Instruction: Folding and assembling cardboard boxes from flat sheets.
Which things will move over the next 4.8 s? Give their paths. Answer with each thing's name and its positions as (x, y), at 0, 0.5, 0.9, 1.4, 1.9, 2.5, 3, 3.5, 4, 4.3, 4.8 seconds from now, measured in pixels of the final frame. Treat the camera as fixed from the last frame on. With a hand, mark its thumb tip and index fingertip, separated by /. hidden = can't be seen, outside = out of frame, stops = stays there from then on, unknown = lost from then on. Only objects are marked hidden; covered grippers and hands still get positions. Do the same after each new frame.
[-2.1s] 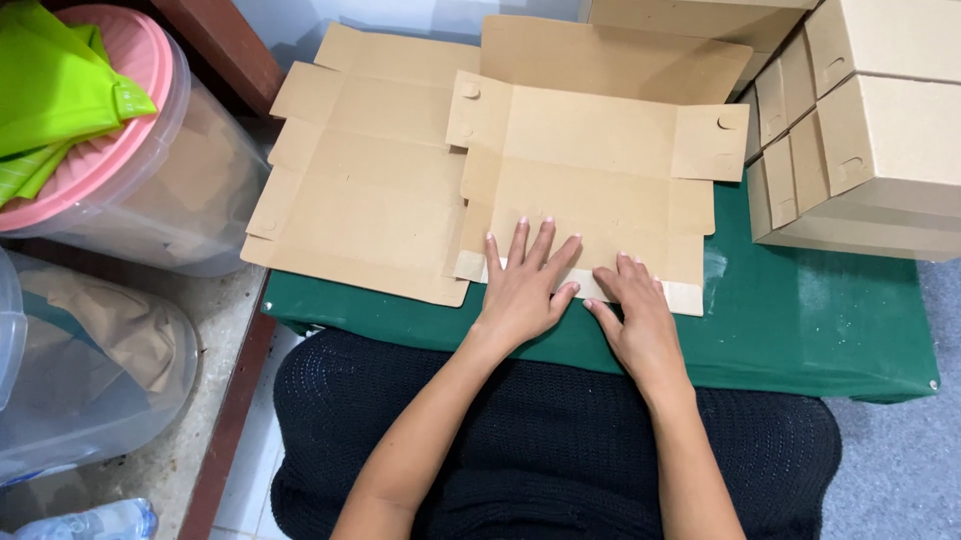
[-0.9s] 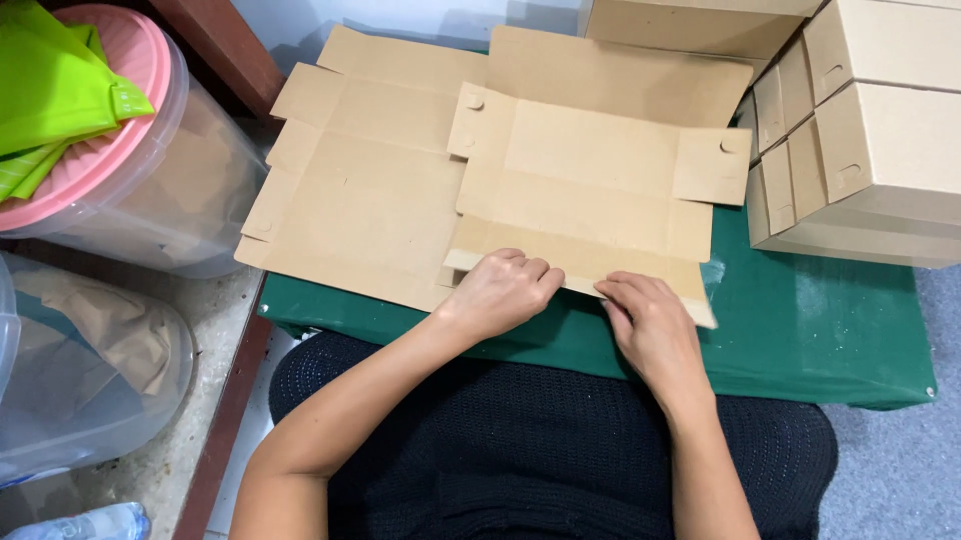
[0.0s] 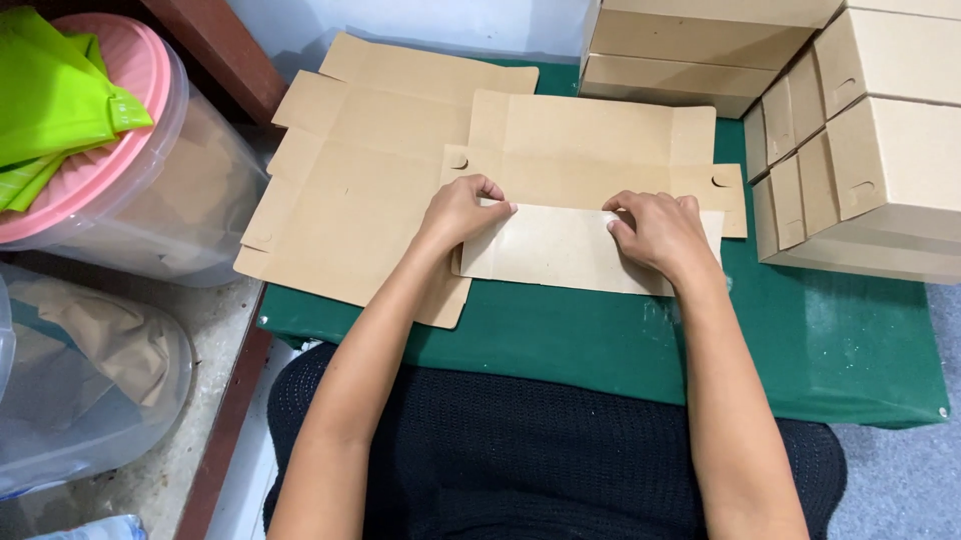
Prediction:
flat brown cardboard box blank: (583, 202) (580, 202) (583, 203) (583, 205) (581, 208) (584, 233) stops
left hand: (510, 214)/(502, 205) (562, 242)/(562, 204) (581, 260)/(577, 222) (587, 261)/(574, 239) (586, 260)/(572, 239) (589, 261)/(575, 236) (576, 249)/(576, 224) (574, 211)/(568, 178) stops
right hand: (616, 227)/(610, 212) (600, 229)/(604, 215) (593, 250)/(615, 220) (605, 187)/(626, 157) (623, 124)/(627, 101) (602, 213)/(606, 207) (596, 228)/(602, 223) (583, 204)/(588, 185) (602, 206)/(626, 181) (627, 207)/(667, 188) (585, 208)/(584, 178)

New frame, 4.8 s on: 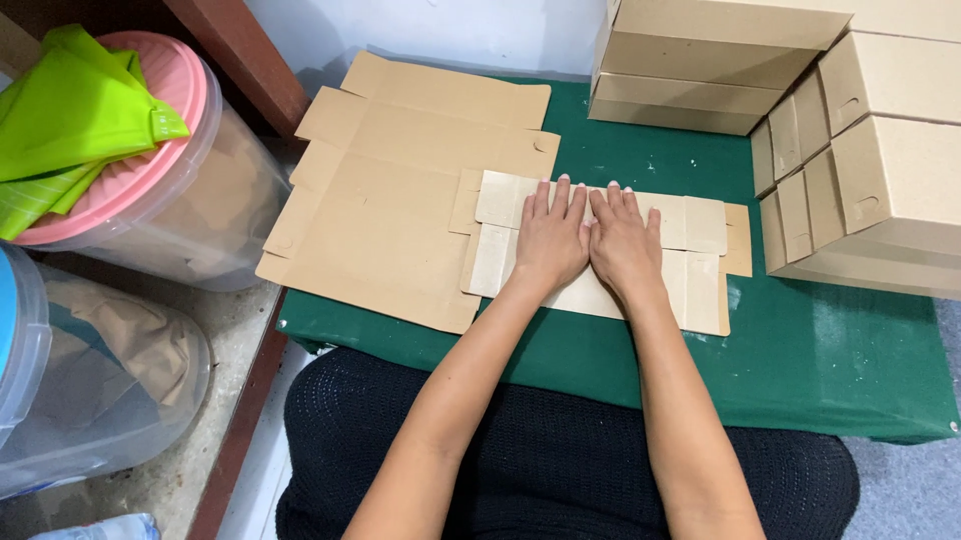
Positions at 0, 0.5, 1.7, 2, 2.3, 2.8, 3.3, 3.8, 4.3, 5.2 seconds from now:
left hand: (585, 223)/(580, 191) (582, 223)/(539, 185) (579, 226)/(570, 190) (603, 234)/(595, 200) (637, 247)/(636, 214) stops
right hand: (597, 223)/(596, 193) (595, 220)/(595, 191) (645, 224)/(655, 197) (657, 225)/(665, 200) (656, 228)/(661, 207) (663, 237)/(673, 217) (672, 242)/(678, 216) (667, 316)/(687, 291) (646, 274)/(683, 247) (668, 287)/(684, 260)

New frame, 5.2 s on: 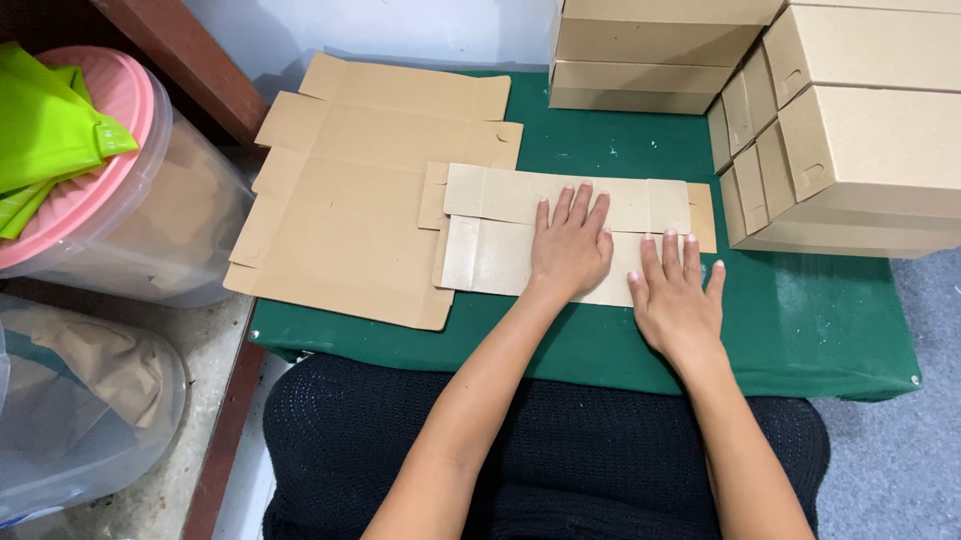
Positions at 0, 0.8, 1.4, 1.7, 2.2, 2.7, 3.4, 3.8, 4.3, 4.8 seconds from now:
left hand: (604, 231)/(602, 199) (588, 233)/(597, 201) (498, 231)/(493, 201) (494, 268)/(487, 232) (486, 311)/(481, 274) (481, 239)/(483, 206) (510, 203)/(483, 173) (537, 213)/(510, 179) (596, 239)/(590, 201) (599, 235)/(592, 198)
right hand: (636, 269)/(651, 241) (617, 213)/(631, 189) (615, 214)/(628, 189) (614, 214)/(628, 189) (614, 214)/(628, 187) (615, 213)/(629, 187) (615, 215)/(656, 195) (612, 211)/(631, 188) (606, 211)/(626, 187) (621, 270)/(643, 241)

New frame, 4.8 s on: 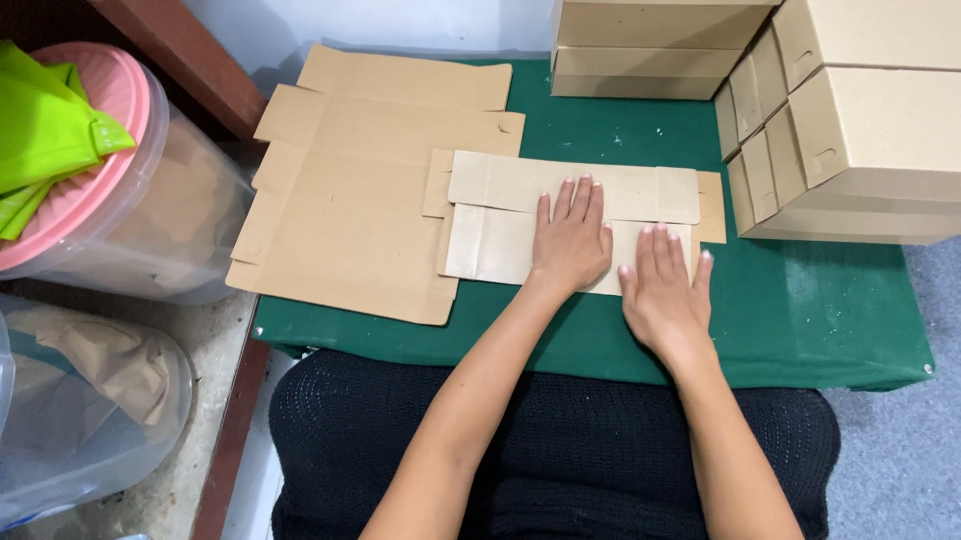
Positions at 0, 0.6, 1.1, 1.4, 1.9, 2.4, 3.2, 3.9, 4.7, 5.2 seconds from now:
flat brown cardboard box blank: (574, 225) (571, 225) (568, 223) (573, 221) (577, 216) (549, 188) (533, 211) (528, 199) stops
left hand: (603, 227)/(595, 190) (605, 224)/(595, 190) (605, 222)/(598, 186) (572, 217)/(585, 159) (545, 156)/(557, 160) (479, 126)/(487, 126) (407, 202)/(413, 212) (429, 195)/(411, 144) (636, 320)/(627, 264) (630, 307)/(611, 257)
right hand: (626, 263)/(648, 232) (632, 204)/(647, 177) (631, 201)/(638, 181) (617, 230)/(631, 199) (596, 252)/(605, 213) (665, 228)/(652, 214) (680, 248)/(694, 195) (685, 231)/(681, 207) (693, 310)/(678, 285) (689, 313)/(677, 286)

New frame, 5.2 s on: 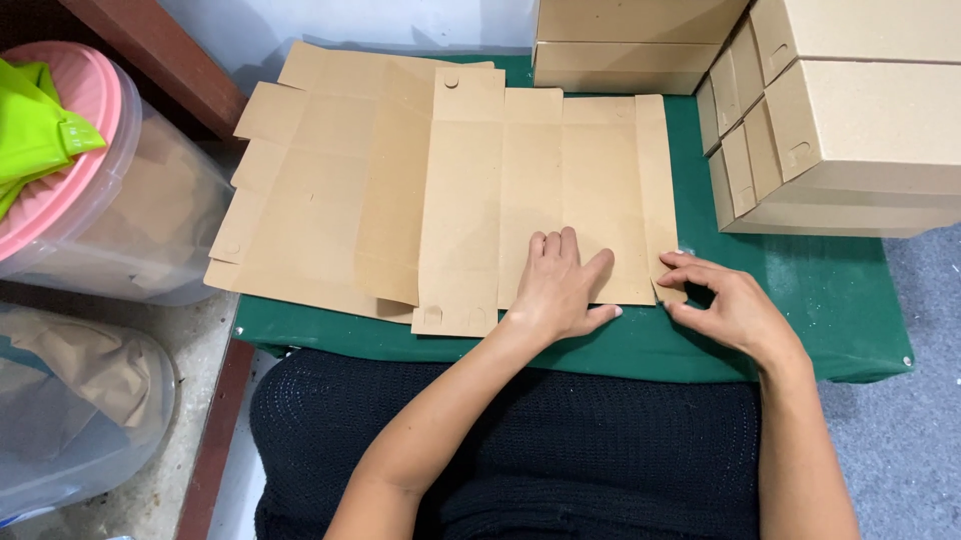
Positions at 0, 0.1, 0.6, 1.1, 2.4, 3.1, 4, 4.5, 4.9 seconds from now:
left hand: (615, 306)/(596, 256) (615, 302)/(597, 255) (615, 303)/(598, 264) (599, 267)/(592, 260) (622, 296)/(624, 279) (626, 302)/(620, 276) (602, 287)/(621, 274) (595, 286)/(611, 279) (529, 303)/(540, 270)
right hand: (673, 311)/(661, 285) (680, 295)/(668, 279) (664, 267)/(664, 264) (663, 283)/(656, 280) (652, 288)/(635, 280) (632, 285)/(637, 285) (651, 285)/(657, 267) (626, 286)/(633, 263) (625, 282)/(640, 271)

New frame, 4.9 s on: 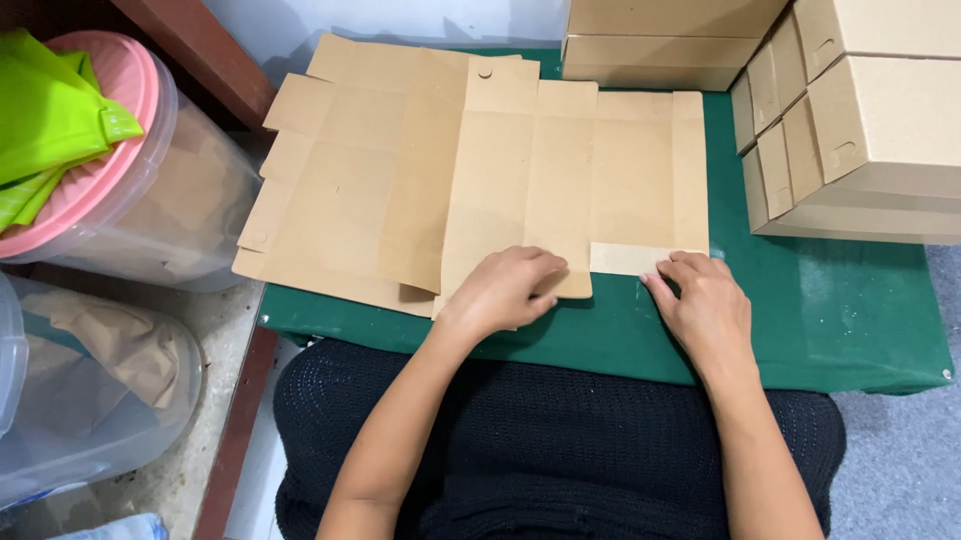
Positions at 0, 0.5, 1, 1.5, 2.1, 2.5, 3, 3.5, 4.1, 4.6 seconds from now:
left hand: (548, 299)/(560, 265) (542, 254)/(554, 237) (526, 258)/(538, 250) (527, 252)/(541, 241) (530, 257)/(545, 234) (533, 255)/(547, 239) (541, 259)/(561, 245) (542, 262)/(564, 248) (522, 338)/(547, 266) (507, 303)/(526, 266)
right hand: (646, 279)/(661, 268) (637, 274)/(636, 264) (612, 283)/(581, 275) (541, 282)/(526, 270) (577, 293)/(567, 278) (554, 291)/(547, 275) (595, 295)/(587, 281) (567, 287)/(561, 277) (556, 287)/(562, 268) (554, 284)/(568, 267)

